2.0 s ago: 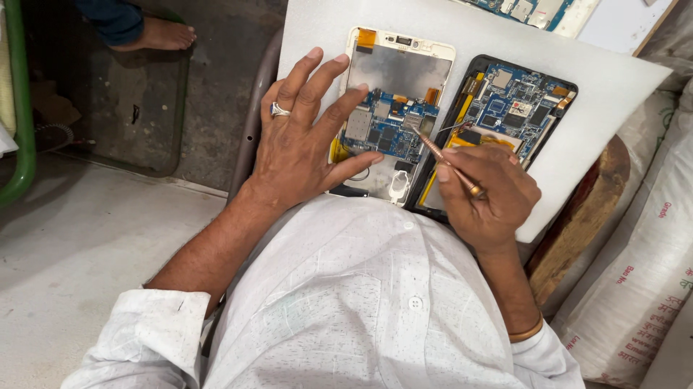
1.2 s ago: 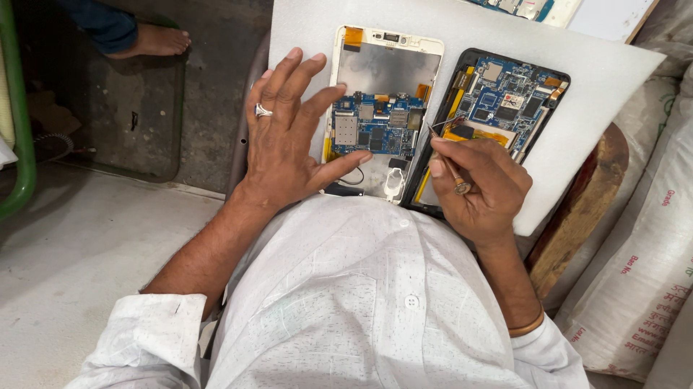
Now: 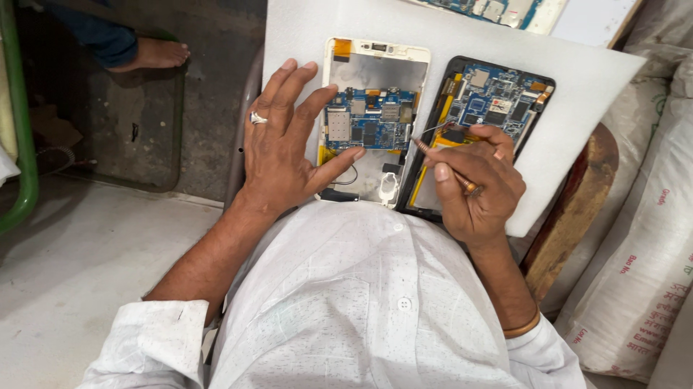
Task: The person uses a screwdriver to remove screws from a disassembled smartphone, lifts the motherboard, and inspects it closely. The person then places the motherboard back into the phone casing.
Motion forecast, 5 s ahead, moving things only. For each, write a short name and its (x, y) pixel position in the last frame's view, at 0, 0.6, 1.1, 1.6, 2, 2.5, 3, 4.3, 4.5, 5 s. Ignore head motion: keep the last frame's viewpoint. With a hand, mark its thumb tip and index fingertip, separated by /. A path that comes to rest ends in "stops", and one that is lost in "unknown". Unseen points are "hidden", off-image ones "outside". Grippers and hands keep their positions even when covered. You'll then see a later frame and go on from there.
copper-colored precision screwdriver: (444, 164) (448, 166) (451, 161) (449, 153) (434, 157) (431, 157) (431, 154) (414, 169) (411, 165) (408, 162)
loose blue motherboard: (370, 119) (369, 118) (363, 124) (353, 120) (355, 109) (354, 109) (354, 110) (356, 113) stops
left hand: (359, 152)/(333, 92) (360, 151)/(332, 93) (356, 160)/(325, 105) (348, 154)/(316, 98) (342, 145)/(325, 82) (341, 143)/(325, 81) (341, 143)/(324, 82) (350, 148)/(326, 88) (349, 147)/(327, 89) (352, 150)/(323, 96)
right hand: (443, 160)/(438, 158) (447, 161)/(441, 159) (453, 160)/(445, 154) (448, 154)/(445, 145) (433, 157)/(430, 150) (426, 160)/(424, 151) (425, 158)/(423, 149) (412, 173)/(406, 167) (406, 169)/(401, 159) (401, 169)/(399, 157)

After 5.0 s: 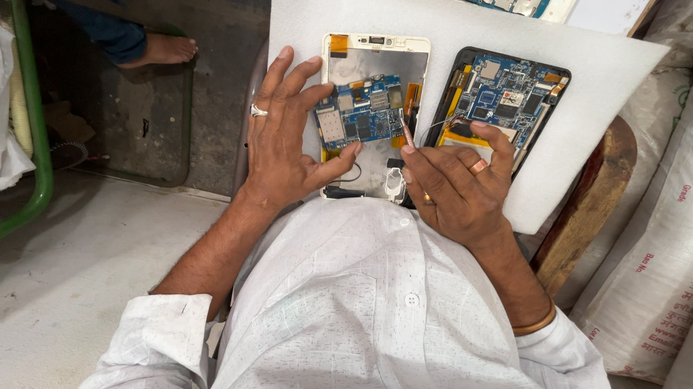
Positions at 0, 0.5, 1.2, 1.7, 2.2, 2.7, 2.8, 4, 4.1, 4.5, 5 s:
copper-colored precision screwdriver: (414, 157) (414, 153) (431, 158) (431, 158) (434, 164) (441, 166) (440, 164) (391, 160) (390, 160) (396, 160) (404, 157)
loose blue motherboard: (360, 111) (358, 115) (357, 117) (357, 116) (357, 117) (361, 127) stops
left hand: (357, 145)/(328, 91) (361, 149)/(327, 101) (349, 149)/(329, 94) (350, 148)/(328, 94) (350, 148)/(328, 94) (349, 156)/(338, 102) (350, 157)/(338, 102) (354, 160)/(337, 104) stops
right hand: (406, 164)/(404, 152) (398, 170)/(406, 153) (423, 160)/(423, 154) (419, 162)/(419, 156) (425, 164)/(422, 165) (441, 162)/(435, 167) (442, 161)/(435, 164) (381, 172)/(381, 156) (378, 171)/(378, 155) (384, 168)/(385, 154) (393, 167)/(393, 153)

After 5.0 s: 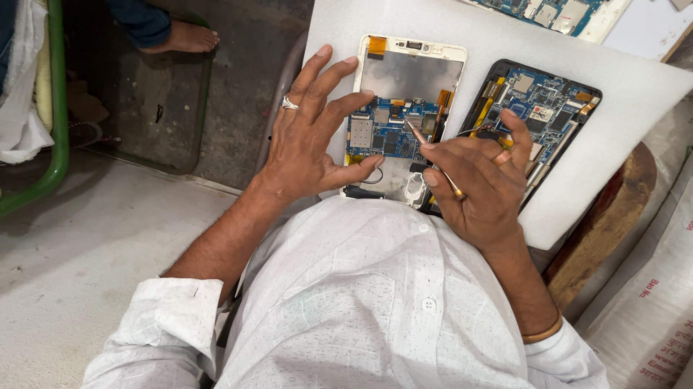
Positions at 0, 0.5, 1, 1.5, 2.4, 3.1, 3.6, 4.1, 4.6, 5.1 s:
left hand: (380, 157)/(368, 102) (381, 159)/(371, 98) (382, 162)/(393, 126) (382, 161)/(383, 124) (386, 170)/(383, 107) (386, 166)/(379, 98) (394, 170)/(382, 101) stops
right hand: (421, 167)/(423, 154) (423, 164)/(422, 154) (432, 162)/(431, 153) (432, 162)/(431, 152) (429, 156)/(432, 149) (427, 155)/(428, 149) (418, 158)/(422, 150) (421, 157)/(424, 148) (419, 156)/(422, 144) (430, 152)/(430, 141)

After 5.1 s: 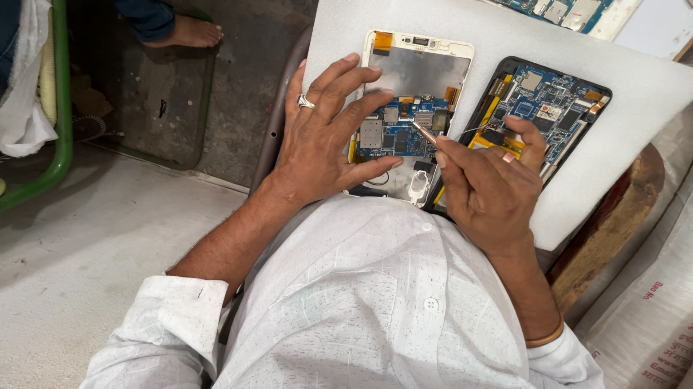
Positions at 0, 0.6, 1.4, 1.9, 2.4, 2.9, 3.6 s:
copper-colored precision screwdriver: (441, 150) (493, 160) (406, 132) (424, 136) (531, 153) (488, 168) (484, 168)
left hand: (398, 168)/(389, 100) (392, 175)/(371, 80) (381, 160)/(375, 105) (381, 161)/(376, 109) (390, 179)/(387, 91) (402, 162)/(394, 93) (402, 163)/(394, 95)
right hand: (437, 151)/(437, 140) (485, 160)/(499, 152) (403, 134)/(401, 118) (414, 134)/(412, 124) (533, 158)/(532, 143) (481, 170)/(486, 161) (475, 172)/(480, 163)

